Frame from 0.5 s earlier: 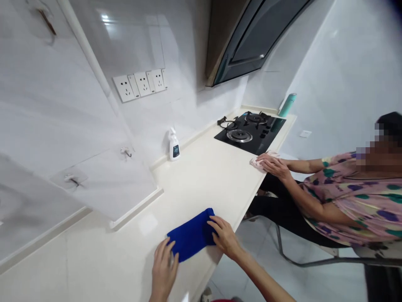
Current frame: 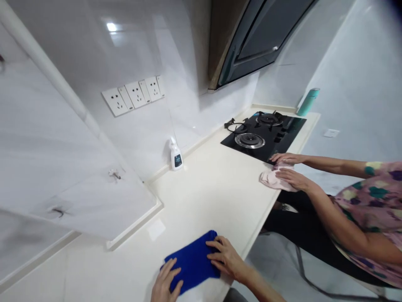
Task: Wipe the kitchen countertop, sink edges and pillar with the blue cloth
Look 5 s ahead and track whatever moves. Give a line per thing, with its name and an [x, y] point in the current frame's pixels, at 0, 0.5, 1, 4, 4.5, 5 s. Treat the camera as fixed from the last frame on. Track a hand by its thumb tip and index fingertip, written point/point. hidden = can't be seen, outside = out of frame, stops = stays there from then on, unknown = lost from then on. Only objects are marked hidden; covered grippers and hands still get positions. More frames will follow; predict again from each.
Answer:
blue cloth: [193, 262] [195, 246] [195, 209] [167, 190] [198, 250] [217, 224]
left hand: [178, 281]/[179, 270] [164, 239]/[165, 234] [176, 247]/[183, 240] unknown
right hand: [213, 261]/[206, 259] [198, 215]/[192, 214] [217, 223]/[210, 222] [162, 196]/[159, 191] [192, 269]/[183, 247] [212, 227]/[210, 213]

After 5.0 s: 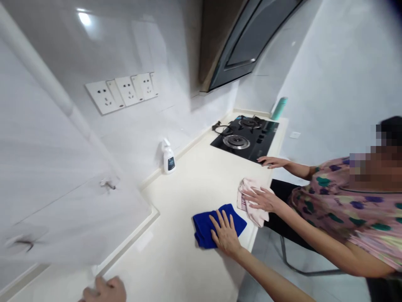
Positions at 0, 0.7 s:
blue cloth: [218, 226] [166, 247]
left hand: [114, 282]/[103, 277] [108, 287]/[97, 284]
right hand: [214, 230]/[210, 215] [157, 263]/[157, 241]

